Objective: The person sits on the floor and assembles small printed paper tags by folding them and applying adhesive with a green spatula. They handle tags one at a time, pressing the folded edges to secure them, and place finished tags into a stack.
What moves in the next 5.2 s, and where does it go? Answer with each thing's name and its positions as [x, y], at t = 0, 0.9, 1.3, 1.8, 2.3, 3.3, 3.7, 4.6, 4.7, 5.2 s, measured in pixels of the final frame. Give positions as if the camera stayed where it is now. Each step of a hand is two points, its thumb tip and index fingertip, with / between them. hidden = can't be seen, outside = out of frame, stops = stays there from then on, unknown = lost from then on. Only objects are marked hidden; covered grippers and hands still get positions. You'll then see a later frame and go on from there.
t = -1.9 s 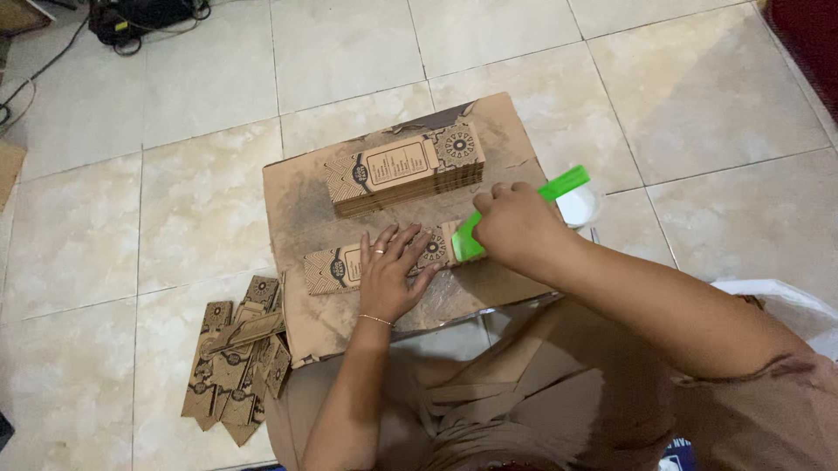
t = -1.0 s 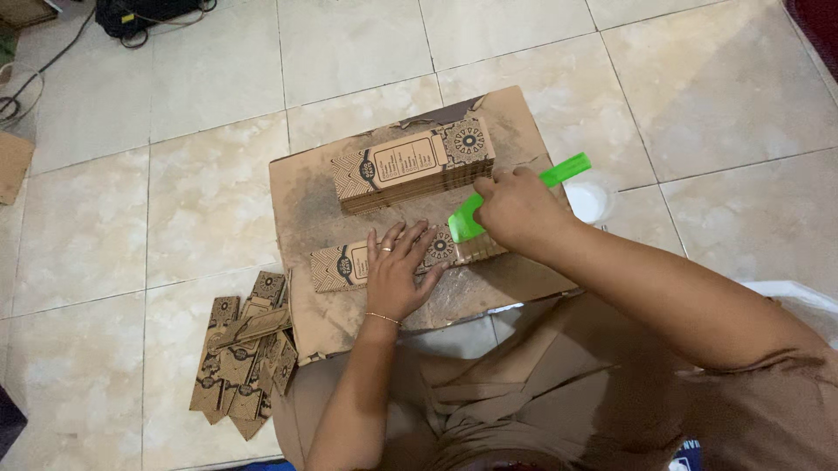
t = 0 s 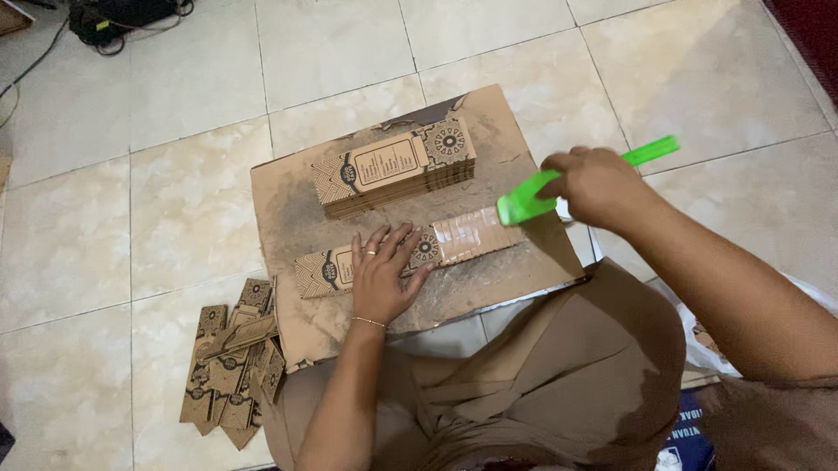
green plastic spatula: [584, 177] [596, 180] [583, 185] [584, 194] [563, 186] [540, 217] [514, 224] [512, 201] [525, 197] [511, 224]
right hand: [570, 205]/[544, 200] [574, 212]/[552, 207] [562, 219]/[544, 214] [554, 219]/[545, 220] [539, 206]/[525, 208] [521, 236]/[503, 233] [498, 242]/[487, 241] [489, 222]/[490, 217] [493, 222]/[497, 219] [495, 239]/[495, 234]

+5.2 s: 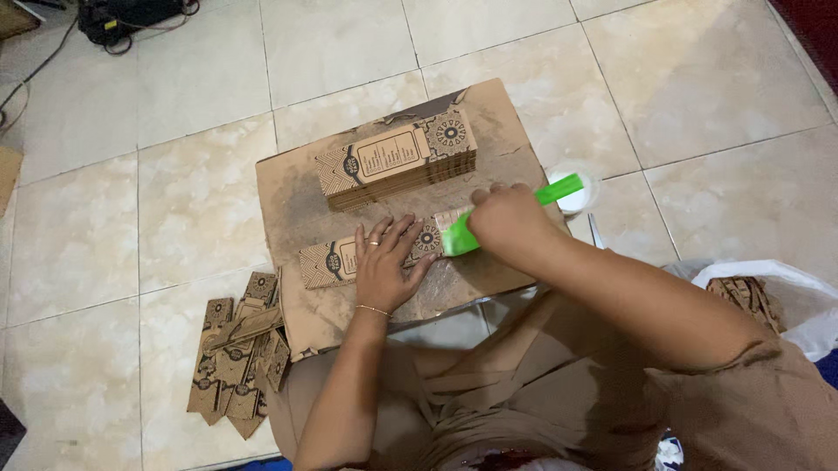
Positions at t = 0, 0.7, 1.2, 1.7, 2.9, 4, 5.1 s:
green plastic spatula: [511, 212] [522, 185] [624, 171] [568, 191] [582, 184] stops
printed brown paper tag: [371, 254] [371, 254] [371, 254] [372, 254] [399, 326] [458, 327] [452, 332]
left hand: [435, 256]/[422, 221] [434, 255]/[422, 220] [431, 251]/[418, 214] [422, 244]/[410, 222] [451, 286]/[447, 274] [463, 294]/[463, 286] [445, 274]/[450, 279]
right hand: [495, 228]/[495, 223] [503, 200]/[494, 203] [606, 183]/[594, 170] [566, 194]/[579, 187] [471, 271]/[467, 261] [493, 259]/[484, 232] [491, 300]/[485, 278]

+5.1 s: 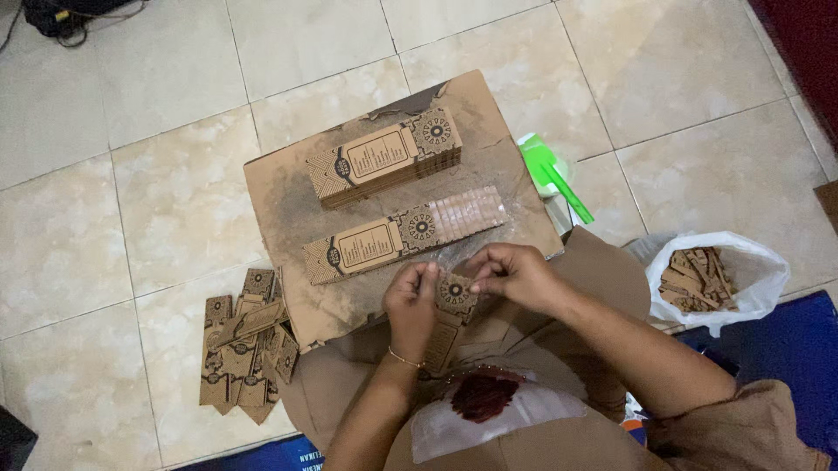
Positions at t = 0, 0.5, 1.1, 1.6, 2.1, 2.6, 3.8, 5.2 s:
printed brown paper tag: [443, 321] [448, 320] [411, 301] [266, 356] [266, 356] [266, 356] [266, 356] hidden
printed brown paper tag: [371, 243] [371, 243] [371, 243] [371, 243] [377, 248] [442, 310] [445, 312] [226, 339]
printed brown paper tag: hidden hidden hidden hidden hidden [381, 240] [381, 240] [422, 253]
left hand: [432, 266]/[437, 270] [440, 267]/[441, 264] [407, 270]/[409, 264] [420, 249]/[399, 211] [411, 227]/[399, 213] [445, 271]/[446, 262] [437, 263]/[436, 262] [421, 234]/[418, 225]
right hand: [476, 287]/[469, 266] [477, 271]/[471, 247] [460, 293]/[452, 261] [472, 297]/[465, 271] [486, 276]/[481, 251] [475, 249]/[462, 239] [481, 269]/[475, 243] [483, 256]/[477, 244]

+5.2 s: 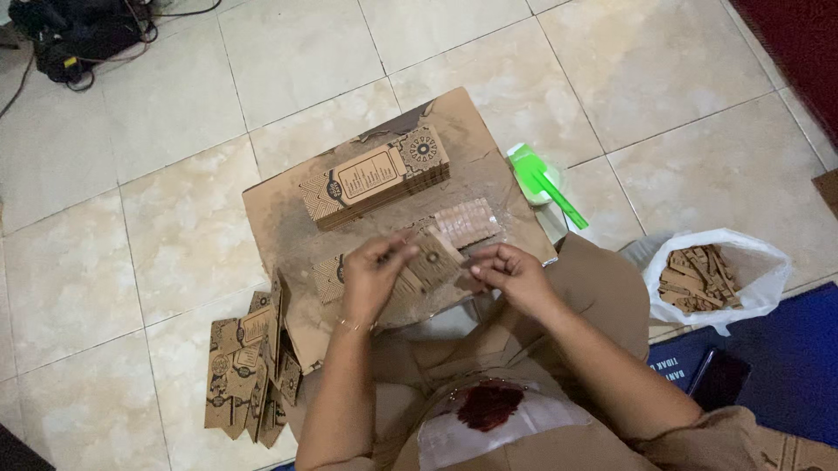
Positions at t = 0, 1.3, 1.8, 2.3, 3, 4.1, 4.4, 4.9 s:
printed brown paper tag: [412, 272] [435, 317] [419, 310] [295, 369] stops
printed brown paper tag: hidden [373, 256] [373, 256] [373, 256] [429, 304] [434, 321] [440, 321] [409, 299]
left hand: [413, 252]/[410, 243] [414, 263]/[423, 263] [418, 267]/[420, 264] [417, 250]/[399, 218] [430, 266]/[431, 256] [427, 263]/[430, 269] [432, 268]/[431, 264] [404, 275]/[410, 269]
right hand: [477, 269]/[472, 257] [475, 267]/[476, 251] [456, 286]/[449, 266] [466, 303]/[460, 290] [481, 257]/[469, 246] [469, 283]/[459, 263] [479, 270]/[476, 250] [462, 290]/[457, 272]

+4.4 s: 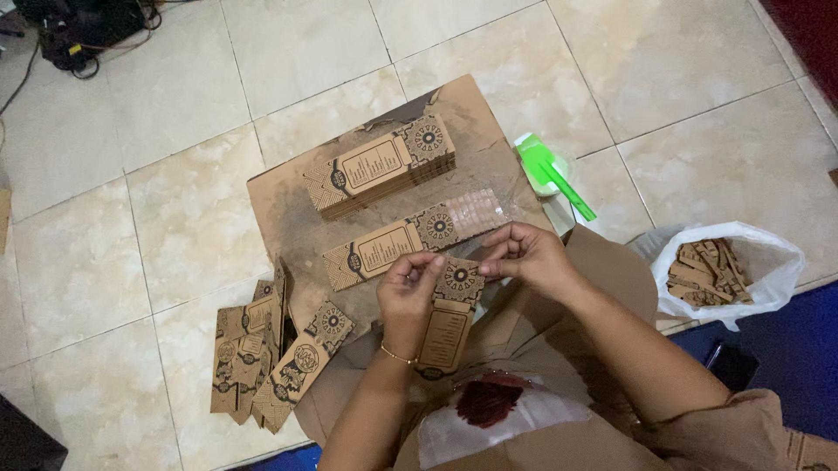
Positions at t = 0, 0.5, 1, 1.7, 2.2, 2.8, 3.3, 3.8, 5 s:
printed brown paper tag: [448, 318] [417, 296] [209, 379] stops
printed brown paper tag: [390, 246] [390, 246] [390, 246] [441, 310] [449, 308] [449, 315] [434, 311] [307, 321] [307, 321]
printed brown paper tag: hidden hidden hidden [392, 241] [392, 241] [392, 241] [392, 241] [392, 241] [440, 318]
left hand: [439, 263]/[438, 259] [411, 270]/[417, 264] [430, 239]/[415, 208] [451, 267]/[449, 256] [453, 258]/[451, 259] [438, 257]/[440, 253] [448, 263]/[451, 261] [418, 234]/[402, 199] [443, 269]/[445, 265]
right hand: [487, 265]/[484, 245] [469, 285]/[464, 267] [484, 280]/[470, 283] [478, 248]/[469, 241] [463, 271]/[457, 251] [489, 261]/[488, 239] [464, 273]/[459, 247] [473, 304]/[464, 286] [462, 270]/[459, 249]

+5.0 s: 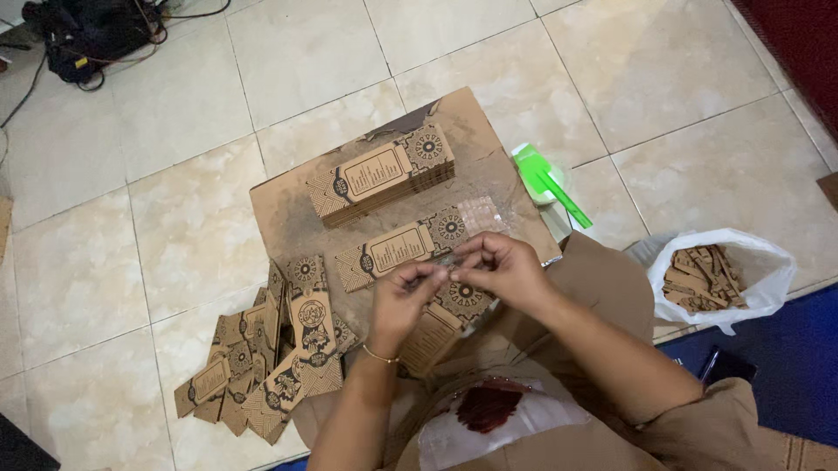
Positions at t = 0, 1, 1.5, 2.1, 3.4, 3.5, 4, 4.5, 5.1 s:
printed brown paper tag: [313, 323] [313, 323] [313, 323] [303, 303] hidden hidden hidden hidden hidden
printed brown paper tag: [439, 323] [440, 324] [384, 303] hidden hidden hidden hidden hidden hidden
printed brown paper tag: [402, 249] [402, 249] [402, 249] [402, 249] [424, 257] [434, 284] [451, 319] stops
loose pile of brown paper tags: [261, 360] [261, 360] [261, 360] [255, 356] [239, 366] stops
left hand: [442, 275]/[443, 271] [439, 270]/[437, 264] [377, 268]/[376, 265] [344, 352]/[270, 305] [450, 278]/[424, 228] [443, 270]/[436, 246] [450, 286]/[449, 279] [455, 270]/[456, 273] [442, 263]/[442, 259]
right hand: [460, 276]/[457, 255] [481, 267]/[470, 251] [470, 307]/[464, 286] [491, 290]/[484, 287] [494, 284]/[489, 275] [490, 276]/[485, 261] [475, 266]/[467, 256] [466, 281]/[465, 269] [488, 268]/[488, 251]

